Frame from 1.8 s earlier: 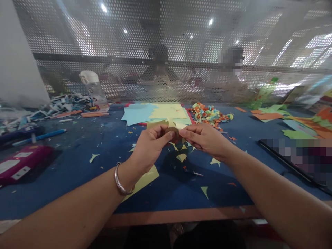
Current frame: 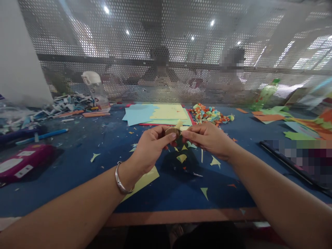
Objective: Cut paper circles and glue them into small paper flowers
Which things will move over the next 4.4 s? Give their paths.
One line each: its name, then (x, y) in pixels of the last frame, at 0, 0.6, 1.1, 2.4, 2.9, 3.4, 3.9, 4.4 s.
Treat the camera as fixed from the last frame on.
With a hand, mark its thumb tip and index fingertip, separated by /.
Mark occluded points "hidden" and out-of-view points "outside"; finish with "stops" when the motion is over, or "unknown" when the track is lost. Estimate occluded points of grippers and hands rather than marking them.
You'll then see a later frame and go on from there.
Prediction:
small brown cardboard disc: (173, 133) (173, 132) (174, 133) (174, 134) (174, 135) (172, 137) (169, 144) (167, 156)
yellow paper sheet with scalloped edge: (177, 127) (181, 128) (178, 129) (176, 128) (176, 129) (176, 129) (169, 130) (169, 132)
left hand: (179, 134)/(175, 137) (180, 135)/(174, 136) (179, 136)/(176, 137) (182, 136)/(183, 137) (179, 137)/(183, 141) (177, 140)/(182, 143) (180, 152)/(179, 151) (158, 119)/(165, 134)

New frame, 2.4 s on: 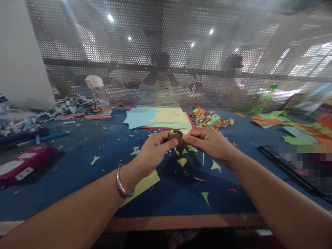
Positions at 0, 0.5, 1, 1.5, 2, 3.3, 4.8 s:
small brown cardboard disc: (175, 138) (175, 139) (173, 140) (170, 147) (168, 160) stops
black thread snips: (183, 136) (183, 137) (183, 138) (187, 132) (188, 134) (190, 148) (197, 152)
yellow paper sheet with scalloped edge: (177, 132) (177, 132) (177, 133) (170, 133) (170, 136) (152, 120) (151, 118)
left hand: (183, 140)/(184, 140) (180, 141)/(184, 145) (178, 143)/(183, 146) (181, 156)/(179, 154) (159, 122)/(166, 138) (162, 144)/(161, 133) (153, 128)/(150, 123)
right hand: (181, 138)/(187, 148) (181, 139)/(187, 149) (180, 140)/(187, 150) (183, 134)/(185, 143) (184, 133)/(185, 143) (185, 150)/(188, 146) (198, 122)/(202, 128)

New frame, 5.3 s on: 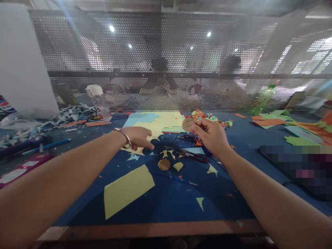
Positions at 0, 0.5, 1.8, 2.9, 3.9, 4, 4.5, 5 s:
larger brown cardboard disc: (189, 124) (186, 126) (184, 128) (186, 125) (175, 137) (173, 141) (170, 151) (169, 154)
yellow paper sheet with scalloped edge: (144, 134) (124, 142) stops
light blue paper sheet with scalloped edge: (143, 119) (144, 117) (147, 115) (155, 114) (154, 129) (154, 132) (153, 141) (154, 143)
left hand: (150, 144)/(150, 136) (141, 124)/(131, 120) (143, 115)/(143, 112) (139, 119)/(138, 116) (162, 131)/(168, 130) (163, 133)/(170, 133) (167, 141)/(171, 144) (167, 141)/(167, 149)
right hand: (192, 126)/(197, 133) (190, 128)/(196, 134) (189, 128)/(193, 135) (189, 126)/(190, 130) (179, 138)/(183, 143) (178, 141)/(183, 147) (176, 151)/(179, 154) (174, 153)/(178, 156)

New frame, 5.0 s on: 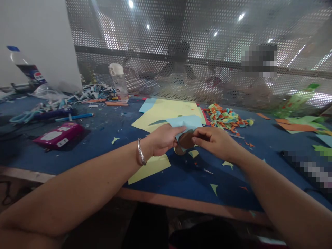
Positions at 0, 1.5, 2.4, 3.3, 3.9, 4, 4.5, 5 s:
larger brown cardboard disc: (187, 140) (188, 128) (187, 128) (185, 123) (184, 120) (184, 120) (180, 118) (182, 118)
black thread snips: hidden hidden hidden (203, 143) (203, 128) (203, 128) (203, 123) (201, 122)
light blue paper sheet with scalloped edge: (179, 125) (181, 117) (179, 117) (178, 112) (178, 109) (177, 108) (169, 109) (169, 109)
left hand: (188, 127)/(189, 134) (188, 119)/(192, 125) (188, 118)/(190, 122) unknown
right hand: (193, 140)/(196, 144) (194, 126)/(203, 138) (194, 127)/(203, 139) (208, 142)/(210, 146) (204, 137)/(204, 139) (204, 134)/(204, 136) (203, 120)/(202, 130) (201, 120)/(199, 130)

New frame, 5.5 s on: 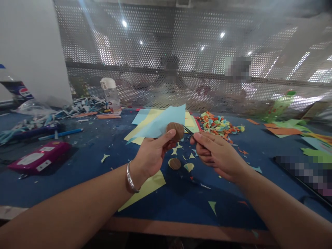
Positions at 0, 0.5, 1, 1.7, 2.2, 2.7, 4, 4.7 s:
light blue paper sheet with scalloped edge: (162, 123) (165, 124) (164, 125) (166, 124) (167, 123) (168, 120) (175, 120) (182, 120)
left hand: (178, 130)/(177, 132) (182, 133)/(179, 134) (180, 132)/(177, 134) (182, 133)/(180, 132) (182, 132)/(179, 132) (182, 132)/(178, 130) (184, 135)/(181, 137) (183, 135)/(183, 134)
right hand: (193, 133)/(193, 144) (193, 133)/(193, 145) (195, 132)/(194, 142) (194, 132)/(194, 145) (195, 132)/(196, 146) (195, 133)/(198, 147) stops

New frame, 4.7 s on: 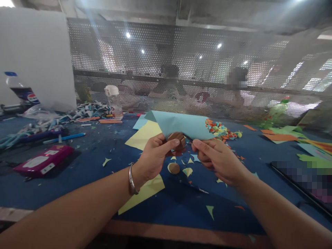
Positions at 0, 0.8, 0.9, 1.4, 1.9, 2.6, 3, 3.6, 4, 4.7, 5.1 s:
larger brown cardboard disc: (176, 142) (168, 136) (169, 138) (172, 138) (176, 141) (177, 142) (176, 140) (177, 141) stops
light blue paper sheet with scalloped edge: (181, 127) (179, 135) (179, 134) (179, 131) (180, 128) (180, 127) (179, 125) (181, 125) (182, 127) (183, 128) (186, 129)
left hand: (182, 140)/(182, 139) (175, 136)/(174, 135) (174, 137)/(174, 136) (177, 138)/(177, 138) (181, 142)/(178, 139) (183, 143)/(175, 139) (181, 141)/(176, 142) (182, 142)/(179, 140) (181, 142)/(179, 140) (182, 143)/(182, 142) (183, 144)/(179, 140)

